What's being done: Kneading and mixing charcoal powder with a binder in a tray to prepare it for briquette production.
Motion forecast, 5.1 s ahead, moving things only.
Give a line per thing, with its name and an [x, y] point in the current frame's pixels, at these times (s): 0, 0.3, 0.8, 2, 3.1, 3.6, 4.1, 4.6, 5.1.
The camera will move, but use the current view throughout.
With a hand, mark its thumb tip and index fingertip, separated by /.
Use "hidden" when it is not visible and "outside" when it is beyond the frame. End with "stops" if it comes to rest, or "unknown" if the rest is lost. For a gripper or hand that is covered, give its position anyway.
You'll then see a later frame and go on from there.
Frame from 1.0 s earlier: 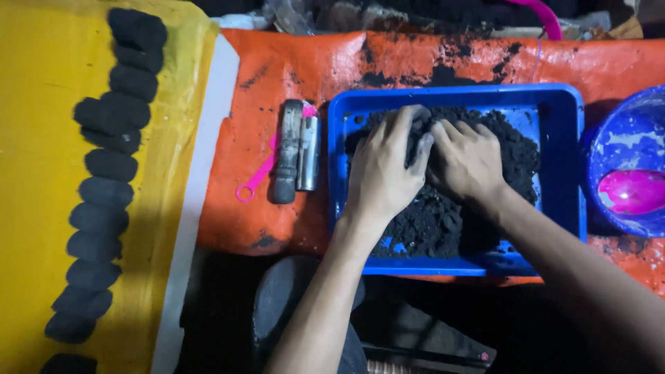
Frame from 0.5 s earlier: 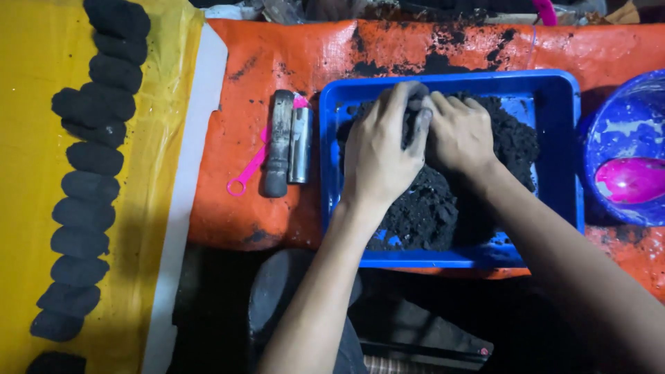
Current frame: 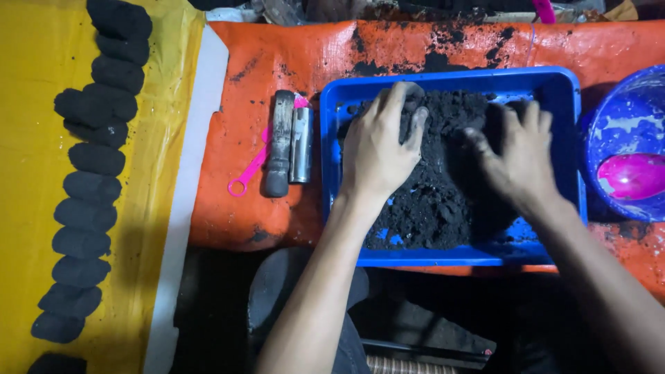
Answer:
left hand: [421, 111]/[416, 93] [422, 116]/[420, 90] [419, 118]/[413, 83] [410, 116]/[372, 96] [444, 120]/[442, 124] [405, 106]/[407, 94] [397, 105]/[391, 84] [411, 139]/[405, 119] [403, 167]/[409, 140]
right hand: [469, 132]/[498, 105] [440, 152]/[457, 110] [440, 162]/[445, 146] [456, 106]/[481, 94] [485, 121]/[486, 120] [401, 135]/[411, 123] [405, 122]/[409, 99] [436, 156]/[434, 123] [413, 168]/[413, 159]

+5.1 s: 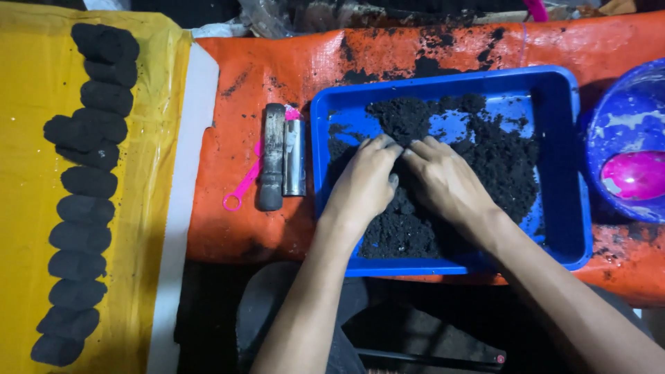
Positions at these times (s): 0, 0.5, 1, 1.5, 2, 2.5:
black charcoal mixture: [436, 177] [434, 180] [450, 180] [459, 177] [454, 177] [449, 175]
left hand: [398, 177]/[403, 149] [404, 206]/[401, 174] [407, 193]/[421, 192] [423, 165]/[440, 146] [431, 152]/[427, 157] [401, 157]/[429, 126]
right hand: [409, 176]/[408, 167] [416, 160]/[416, 146] [523, 152]/[529, 136] [521, 145]/[526, 135] [482, 144]/[491, 119] [458, 187]/[451, 183]

